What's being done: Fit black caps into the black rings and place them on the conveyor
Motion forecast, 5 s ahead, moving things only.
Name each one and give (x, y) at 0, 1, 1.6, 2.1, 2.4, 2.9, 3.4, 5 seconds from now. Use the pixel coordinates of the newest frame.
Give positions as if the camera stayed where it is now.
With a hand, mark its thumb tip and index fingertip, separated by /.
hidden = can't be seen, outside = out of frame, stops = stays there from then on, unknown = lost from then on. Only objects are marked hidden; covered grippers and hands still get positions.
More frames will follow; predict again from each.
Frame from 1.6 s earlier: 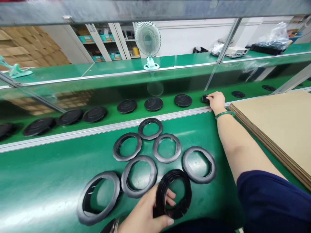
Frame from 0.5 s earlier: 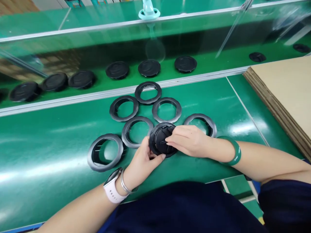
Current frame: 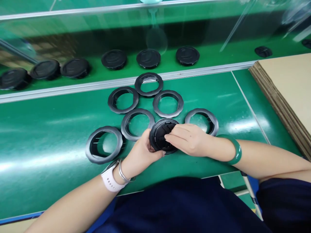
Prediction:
black plastic ring: (165, 136) (166, 136) (168, 134) (167, 140) (165, 142) (165, 143) (209, 44) (194, 55)
black round cap: (165, 135) (167, 137) (168, 135) (167, 141) (165, 143) (165, 144) (209, 44) (194, 54)
black plastic ring: (138, 124) (138, 124) (138, 124) (138, 124) (138, 124) (138, 124) (135, 126) (164, 133)
black round cap: (263, 51) (263, 51) (263, 51) (263, 51) (263, 51) (263, 51) (263, 51) (233, 55)
left hand: (168, 153)/(161, 133) (166, 153)/(160, 137) (168, 152)/(158, 136) (167, 152)/(159, 135) (162, 146)/(158, 136) (160, 147)/(157, 137) (155, 137)/(149, 119) (161, 150)/(157, 144)
right hand: (171, 138)/(169, 140) (173, 139)/(164, 133) (173, 125)/(170, 117) (169, 130)/(173, 128) (166, 145)/(163, 129) (167, 145)/(166, 132) (207, 57)/(208, 47) (237, 51)/(238, 54)

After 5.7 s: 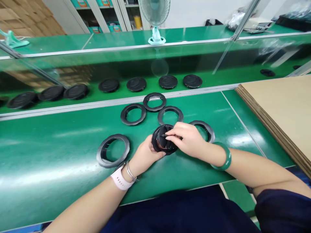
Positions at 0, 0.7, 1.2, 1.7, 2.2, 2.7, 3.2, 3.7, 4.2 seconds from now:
right hand: (168, 136)/(166, 136) (170, 139)/(166, 140) (167, 140)/(167, 141) (167, 140)/(166, 141) (168, 139)/(166, 141) (168, 139)/(167, 141) (167, 139)/(166, 140) (168, 139)/(162, 133) (173, 128)/(169, 119)

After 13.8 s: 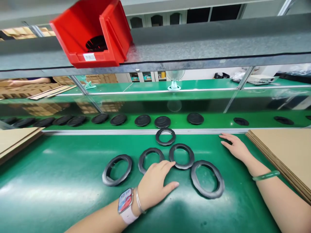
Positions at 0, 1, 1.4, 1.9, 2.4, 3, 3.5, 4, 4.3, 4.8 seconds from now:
black plastic ring: (117, 170) (118, 169) (158, 165) (164, 168) (164, 168) (166, 168) (160, 151) (162, 153) (163, 154) (172, 158)
black round cap: (241, 121) (241, 121) (241, 121) (241, 121) (241, 121) (241, 121) (231, 120) (229, 123) (229, 123) (174, 158)
black plastic ring: (151, 161) (165, 209) stops
left hand: (176, 181)/(175, 162) (133, 173)/(130, 155) (165, 183)/(171, 160) (167, 184)/(177, 175) (168, 184)/(171, 180) (166, 187)/(168, 183) (156, 150)/(160, 157) (159, 153)/(161, 154) (164, 166)/(162, 159) (172, 173)/(169, 161)
right hand: (222, 141)/(219, 137) (217, 142)/(215, 136) (209, 148)/(205, 140) (199, 155)/(193, 147) (204, 140)/(203, 140) (202, 135)/(200, 132) (221, 124)/(220, 120) (226, 121)/(226, 121) (225, 122)/(227, 122) (174, 150)/(174, 151)

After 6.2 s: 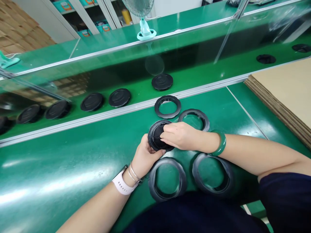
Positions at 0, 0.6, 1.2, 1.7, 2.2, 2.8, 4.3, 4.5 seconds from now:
black plastic ring: (162, 137) (162, 137) (163, 137) (159, 134) (163, 136) (157, 138) (202, 73) (201, 73)
black round cap: (162, 136) (163, 136) (159, 140) (149, 141) (153, 142) (151, 143) (202, 70) (200, 71)
left hand: (166, 150)/(157, 137) (166, 150)/(157, 138) (166, 152)/(158, 138) (164, 147)/(154, 133) (167, 152)/(155, 130) (153, 137)/(151, 131) (165, 144)/(165, 140) (166, 149)/(166, 145)
right hand: (162, 139)/(165, 139) (163, 138)/(162, 135) (168, 137)/(158, 132) (164, 127)/(158, 117) (163, 125)/(168, 123) (158, 143)/(158, 127) (193, 86)/(195, 76) (194, 86)/(195, 77)

